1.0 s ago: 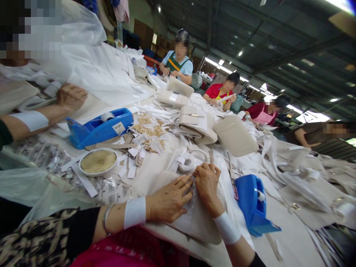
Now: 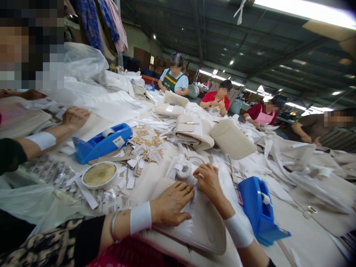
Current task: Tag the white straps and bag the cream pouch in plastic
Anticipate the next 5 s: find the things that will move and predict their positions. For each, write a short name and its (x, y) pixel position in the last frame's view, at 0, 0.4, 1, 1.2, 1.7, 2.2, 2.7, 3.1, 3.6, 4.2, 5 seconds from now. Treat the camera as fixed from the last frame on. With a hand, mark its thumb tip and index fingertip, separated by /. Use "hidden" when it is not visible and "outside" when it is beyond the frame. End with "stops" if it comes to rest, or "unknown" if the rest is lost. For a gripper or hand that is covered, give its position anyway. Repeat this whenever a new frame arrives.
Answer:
piece of clear tape: hidden hidden hidden hidden (293, 243) (292, 251) hidden hidden hidden hidden hidden
left hand: (192, 220)/(197, 194) (191, 219)/(197, 193) (189, 211)/(199, 192) (190, 210)/(200, 192) (190, 211)/(200, 192) (188, 212)/(198, 192) (188, 218)/(196, 194) (188, 219)/(196, 193) (189, 219)/(197, 193) (187, 216)/(198, 193) (190, 211)/(203, 194)
right hand: (197, 174)/(194, 177) (209, 172)/(203, 167) (280, 212)/(273, 209) (283, 210)/(277, 204) (300, 250)/(293, 247) (291, 261)/(290, 265) (207, 186)/(202, 191) (195, 175)/(194, 177) (192, 173)/(191, 175) (250, 176)/(246, 174) (300, 224)/(298, 219)

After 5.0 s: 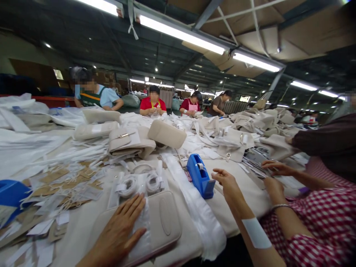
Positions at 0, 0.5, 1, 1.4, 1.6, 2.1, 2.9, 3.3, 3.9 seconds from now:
cream pouch with coiled white straps: (140, 224) (140, 224) (140, 224) (140, 224) (140, 224) (140, 224) (140, 229) (135, 242) (152, 218)
left hand: (143, 227)/(148, 201) (143, 227)/(147, 202) (143, 236)/(145, 205) (141, 236)/(144, 204) (141, 236)/(145, 205) (142, 236)/(145, 204) (138, 240)/(144, 205) (127, 250)/(138, 216) (161, 186)/(171, 185)
right hand: (212, 174)/(213, 171) (213, 194)/(213, 196) (149, 190)/(150, 195) (141, 186)/(140, 190) (141, 187)/(140, 190) (139, 188)/(139, 185) (169, 209)/(175, 197) (168, 233)/(173, 211) (168, 207)/(175, 192)

